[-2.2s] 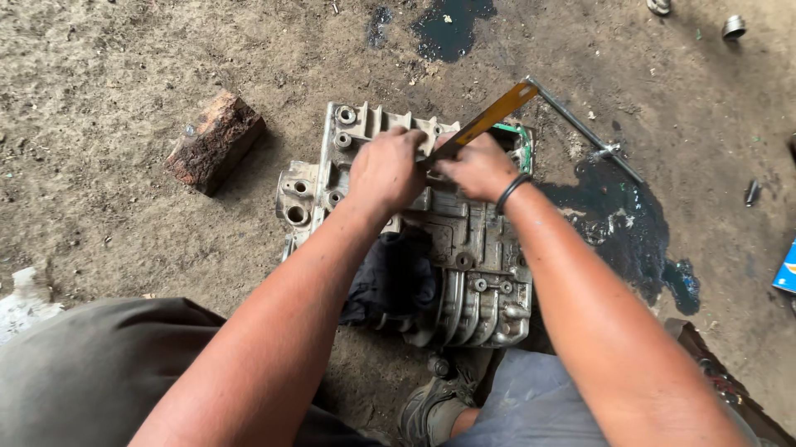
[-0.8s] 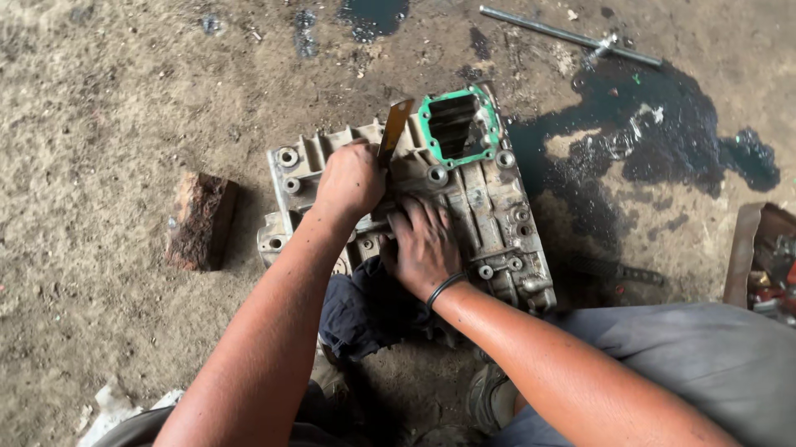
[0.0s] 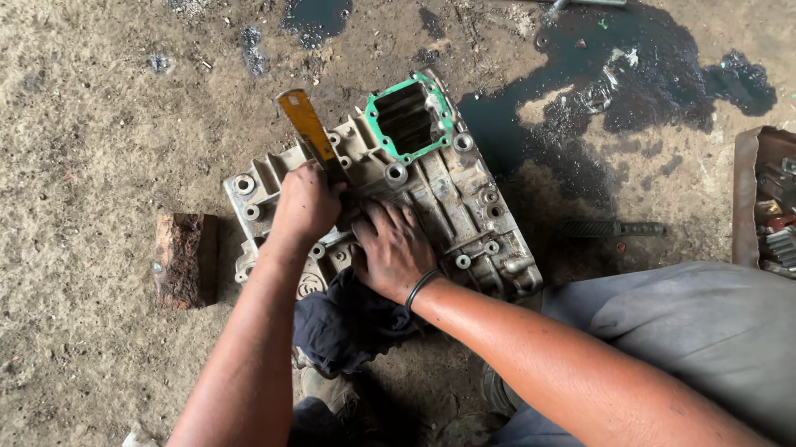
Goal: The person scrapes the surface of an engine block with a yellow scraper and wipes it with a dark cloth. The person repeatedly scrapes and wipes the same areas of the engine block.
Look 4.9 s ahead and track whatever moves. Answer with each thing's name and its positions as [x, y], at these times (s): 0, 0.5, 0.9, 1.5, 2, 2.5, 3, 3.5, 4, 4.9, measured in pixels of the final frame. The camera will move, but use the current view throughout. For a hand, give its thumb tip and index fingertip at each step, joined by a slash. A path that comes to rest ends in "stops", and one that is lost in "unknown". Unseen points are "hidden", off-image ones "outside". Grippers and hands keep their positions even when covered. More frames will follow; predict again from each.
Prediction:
yellow hacksaw-blade scraper: [313, 137] [326, 150] [324, 143] [316, 137] [312, 146] [301, 137] [321, 160] [327, 144] [320, 131] [288, 128]
left hand: [341, 185]/[331, 185] [337, 179]/[332, 174] [335, 179]/[333, 173] [335, 175]/[325, 173] [344, 185]/[340, 184] [337, 180]/[329, 181] [337, 179]/[327, 184] [334, 176]/[329, 171] [341, 185]/[329, 187] [325, 173]/[317, 166]

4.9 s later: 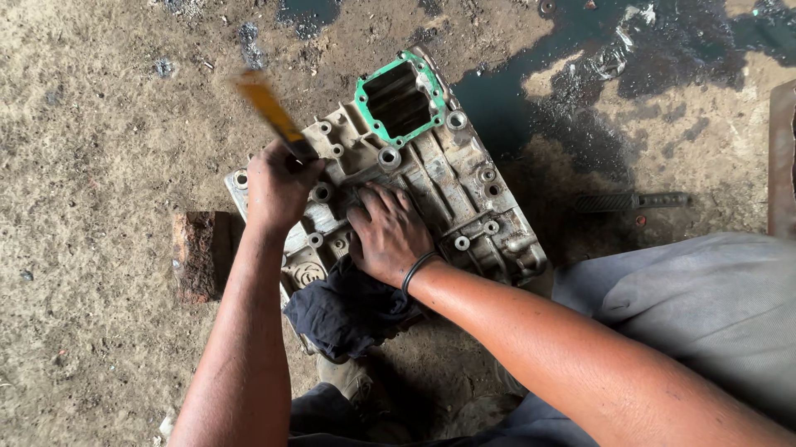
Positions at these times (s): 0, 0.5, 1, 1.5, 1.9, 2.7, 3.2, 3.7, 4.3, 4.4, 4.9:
yellow hacksaw-blade scraper: [279, 122] [260, 140] [263, 154] [267, 165] [256, 159] [245, 152] [254, 142] [269, 163] [291, 152] [305, 168] [299, 169]
left hand: [320, 164]/[312, 157] [321, 176]/[317, 171] [314, 166]/[313, 164] [314, 166]/[306, 164] [313, 172]/[310, 170] [307, 173]/[306, 164] [313, 163]/[306, 157] [313, 175]/[309, 173] [321, 177]/[316, 173] [307, 174]/[317, 168] [312, 161]/[310, 160]

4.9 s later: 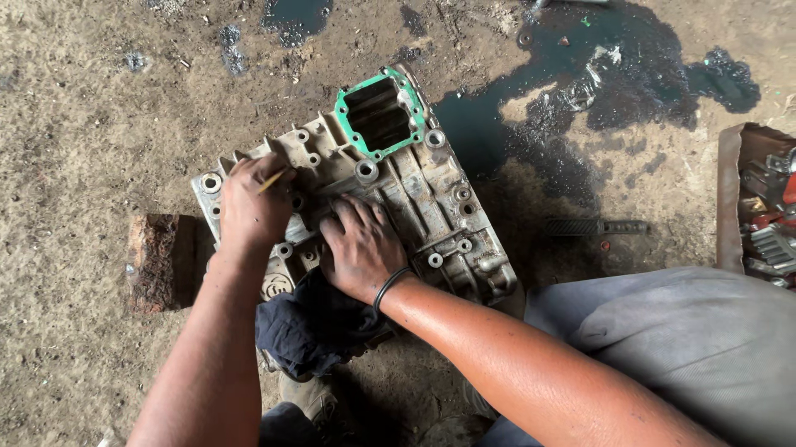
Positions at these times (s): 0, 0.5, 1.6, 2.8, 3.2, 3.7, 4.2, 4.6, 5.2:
yellow hacksaw-blade scraper: [274, 179] [269, 164] [254, 140] [248, 160] [245, 156] [250, 139] [226, 152] [269, 169] [253, 140]
left hand: [287, 172]/[286, 171] [291, 174]/[287, 165] [293, 180]/[292, 175] [285, 176]/[282, 174] [289, 176]/[287, 170] [296, 185]/[295, 176] [288, 176]/[283, 170] [304, 190]/[294, 187] [295, 177]/[288, 175]

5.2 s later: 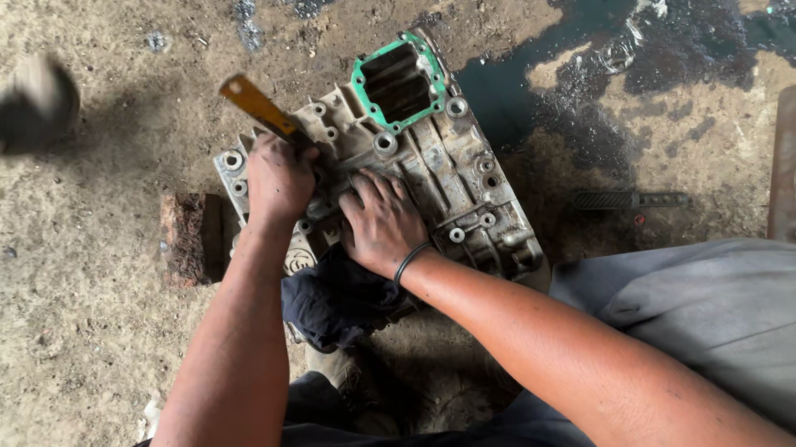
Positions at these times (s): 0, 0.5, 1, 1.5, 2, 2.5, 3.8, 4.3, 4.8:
yellow hacksaw-blade scraper: [267, 114] [274, 104] [278, 101] [272, 96] [277, 111] [276, 106] [318, 74] [322, 89] [318, 95]
left hand: [310, 152]/[303, 150] [312, 147]/[303, 145] [318, 155]/[309, 157] [315, 158]/[313, 157] [311, 149]/[306, 146] [313, 148]/[305, 143] [310, 222]/[266, 197] [314, 224]/[275, 202] [314, 225]/[275, 203]
right hand: [354, 224]/[350, 202] [360, 224]/[353, 199] [359, 221]/[353, 200] [358, 223]/[351, 199] [359, 225]/[353, 201] [358, 225]/[354, 200] [327, 139]/[343, 132] [324, 147]/[344, 143] [316, 147]/[334, 144]

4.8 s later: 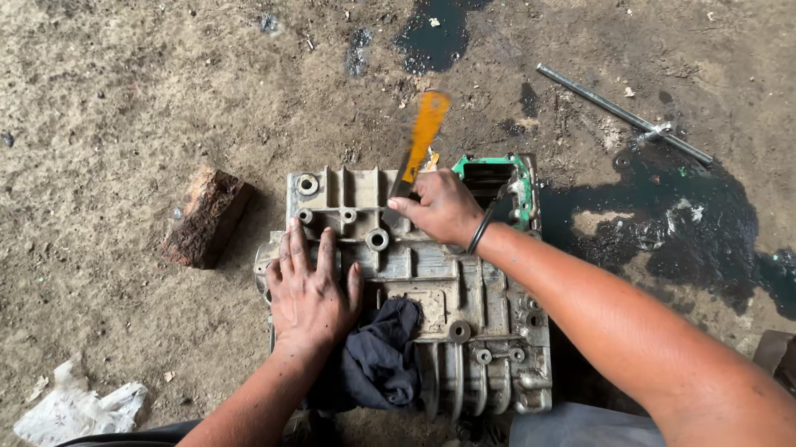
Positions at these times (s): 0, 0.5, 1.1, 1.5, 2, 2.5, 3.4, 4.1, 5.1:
yellow hacksaw-blade scraper: [415, 155] [427, 163] [429, 156] [427, 164] [430, 160] [434, 156] [437, 161] [433, 155] [430, 151]
right hand: [391, 198]/[405, 202] [400, 206]/[443, 217] [403, 200]/[447, 213] [401, 201]/[445, 208] [406, 200]/[446, 211] [401, 202]/[437, 207] [406, 203]/[448, 215] stops

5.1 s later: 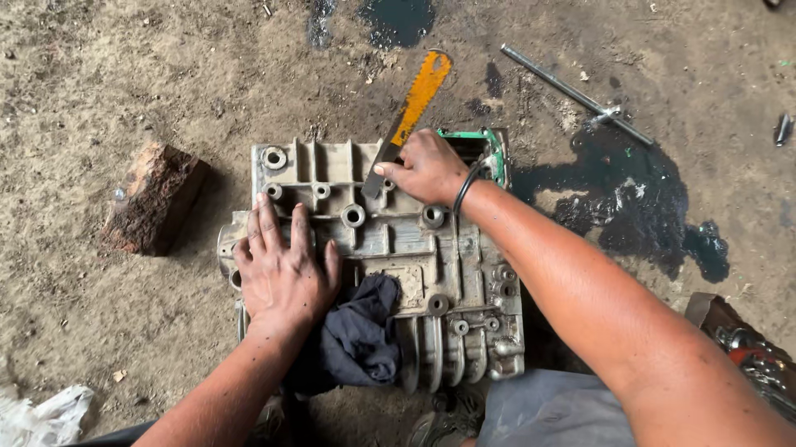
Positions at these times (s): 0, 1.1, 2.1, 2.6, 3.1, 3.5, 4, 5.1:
yellow hacksaw-blade scraper: [407, 122] [417, 128] [406, 121] [394, 171] [394, 176] [391, 171] [391, 176] [397, 171]
right hand: [377, 171]/[420, 182] [381, 177]/[409, 198] [377, 186]/[419, 191] [371, 201]/[384, 200] [369, 198]/[381, 196] [372, 186]/[381, 191] [369, 198]/[374, 194] [374, 194]/[382, 199]

